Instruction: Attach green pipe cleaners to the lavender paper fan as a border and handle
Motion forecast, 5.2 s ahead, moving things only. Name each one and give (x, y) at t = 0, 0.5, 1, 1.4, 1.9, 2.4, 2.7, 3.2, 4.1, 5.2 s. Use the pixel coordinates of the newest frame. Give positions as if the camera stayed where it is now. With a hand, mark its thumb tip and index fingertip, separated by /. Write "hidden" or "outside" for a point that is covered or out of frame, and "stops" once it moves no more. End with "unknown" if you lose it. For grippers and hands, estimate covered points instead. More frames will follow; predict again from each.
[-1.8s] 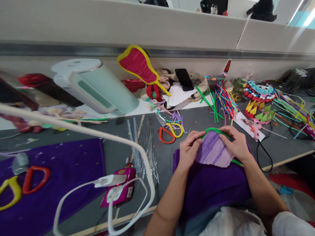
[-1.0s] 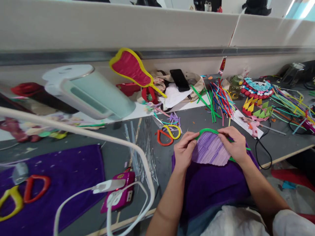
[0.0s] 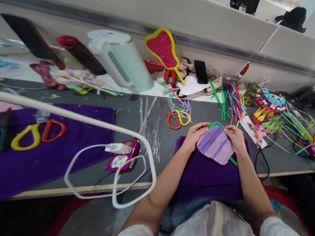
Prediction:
green pipe cleaner: (222, 126) (222, 125) (220, 123) (220, 123) (216, 125) (213, 126) (213, 125) (212, 125) (232, 137) (226, 128)
green pipe cleaner: (220, 124) (220, 123) (218, 123) (218, 124) (214, 126) (212, 127) (211, 126) (211, 126) (234, 135) (225, 128)
left hand: (209, 129)/(210, 124) (210, 128)/(210, 125) (214, 132)/(213, 124) (212, 130)/(213, 128) (215, 133)/(213, 125) (214, 131)/(211, 127) (209, 126)/(210, 127) (210, 127)/(210, 127) (210, 130)/(208, 130) (210, 132)/(208, 132)
right hand: (224, 130)/(225, 129) (225, 129)/(226, 128) (223, 124)/(221, 123) (225, 123)/(223, 124) (220, 123)/(217, 124) (217, 123)/(214, 125) (218, 122)/(214, 124) (216, 124)/(213, 126) (223, 124)/(220, 123) (229, 132)/(225, 129)

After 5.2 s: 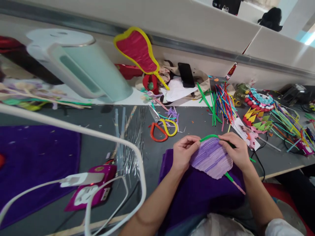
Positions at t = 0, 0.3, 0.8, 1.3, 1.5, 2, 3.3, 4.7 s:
lavender striped paper fan: (212, 158) (209, 159) (206, 160) (204, 163) (203, 165) (204, 168) (207, 163) (209, 158)
green pipe cleaner: (219, 137) (220, 140) (219, 141) (215, 140) (220, 145) (222, 148) (222, 138) (226, 123)
green pipe cleaner: (217, 136) (218, 138) (217, 139) (213, 139) (217, 143) (218, 147) (220, 138) (223, 125)
left hand: (201, 143)/(198, 143) (200, 144)/(197, 145) (201, 144)/(197, 145) (200, 144)/(201, 139) (199, 144)/(203, 141) (207, 148)/(210, 143) (220, 139)/(218, 142) (214, 133)/(211, 126)
right hand: (221, 142)/(217, 139) (223, 143)/(220, 141) (220, 143)/(220, 144) (217, 142)/(216, 144) (216, 143)/(215, 144) (219, 151)/(218, 149) (223, 137)/(218, 140) (234, 130)/(231, 129)

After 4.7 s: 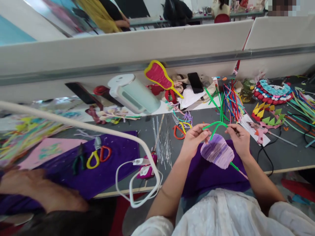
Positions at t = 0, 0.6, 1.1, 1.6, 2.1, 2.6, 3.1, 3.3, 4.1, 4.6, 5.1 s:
lavender striped paper fan: (217, 151) (218, 152) (218, 152) (218, 152) (218, 149) (217, 149) (213, 154) (213, 154) (214, 155) (212, 157) (212, 156)
green pipe cleaner: (221, 123) (220, 136) (213, 160) (211, 157) (228, 156) (248, 146) (224, 140) (220, 135) (233, 147) (217, 138) (214, 137)
green pipe cleaner: (218, 125) (219, 129) (206, 148) (205, 161) (219, 146) (247, 141) (229, 140) (229, 126) (220, 128) stops
left hand: (209, 133)/(209, 126) (212, 129)/(210, 125) (209, 138)/(208, 136) unknown
right hand: (228, 129)/(227, 128) (220, 138)/(221, 136) (216, 145)/(214, 138) (214, 150)/(215, 143) (223, 134)/(224, 134) (230, 120)/(229, 118) (214, 118)/(216, 118) (210, 112)/(212, 114) (224, 134)/(224, 135) (220, 140)/(218, 138) (218, 138)/(215, 137)

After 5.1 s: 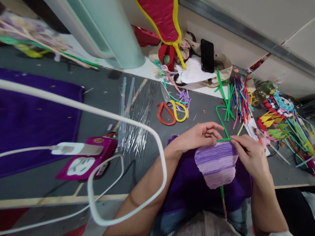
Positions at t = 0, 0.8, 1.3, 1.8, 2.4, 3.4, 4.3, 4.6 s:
lavender striped paper fan: (217, 164) (216, 161) (215, 161) (214, 160) (213, 158) (211, 151) stops
green pipe cleaner: (229, 140) (233, 140) (238, 154) (236, 158) (233, 158) (230, 153) (233, 153) (233, 153)
left hand: (219, 145)/(225, 132) (219, 141)/(221, 132) (219, 141)/(219, 132) (218, 140)/(218, 132) (217, 139)/(215, 131) (211, 133)/(209, 125) (209, 132)/(209, 124) (209, 131)/(209, 124)
right hand: (234, 142)/(228, 139) (236, 143)/(233, 144) (237, 148)/(231, 146) (233, 156)/(229, 146) (230, 164)/(230, 161) (231, 170)/(227, 156) (234, 179)/(232, 166) (234, 177)/(228, 168)

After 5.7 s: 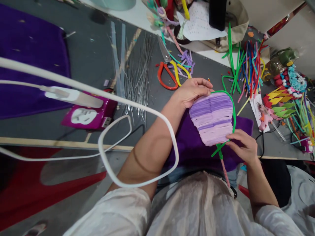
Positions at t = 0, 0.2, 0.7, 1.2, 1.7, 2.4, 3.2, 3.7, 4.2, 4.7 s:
lavender striped paper fan: (212, 118) (212, 117) (212, 115) (211, 115) (211, 115) (211, 117) (209, 119) (209, 123) (209, 123) (210, 126)
green pipe cleaner: (235, 115) (235, 114) (234, 112) (232, 112) (231, 112) (230, 113) (229, 117) (227, 130) (223, 130) (224, 134)
left hand: (212, 95)/(211, 88) (211, 94)/(210, 86) (210, 93)/(209, 85) (211, 94)/(209, 86) (210, 93)/(209, 86) (210, 97)/(210, 90) (212, 98)/(214, 93) (218, 104)/(220, 98) (220, 106)/(223, 101) (221, 108)/(225, 105)
right hand: (227, 143)/(226, 138) (226, 142)/(226, 136) (225, 139)/(227, 135) (224, 138)/(225, 133) (223, 137)/(224, 132) (222, 138)/(223, 132) (216, 141)/(218, 135) (235, 132)/(233, 125) (232, 105)/(230, 101) (225, 110)/(224, 110)

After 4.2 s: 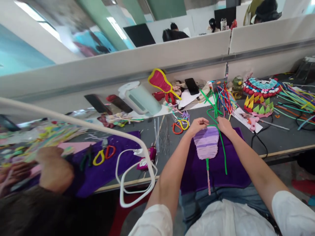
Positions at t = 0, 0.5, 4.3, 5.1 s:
lavender striped paper fan: (206, 142) (208, 144) (203, 121) (196, 109)
green pipe cleaner: (222, 143) (224, 146) (214, 122) (211, 111)
left hand: (207, 127)/(208, 123) (210, 128)/(212, 125) (189, 109)/(199, 112) (198, 115)/(198, 106)
right hand: (220, 122)/(218, 121) (214, 128)/(214, 128) (211, 110)/(214, 112) (209, 113)/(209, 115)

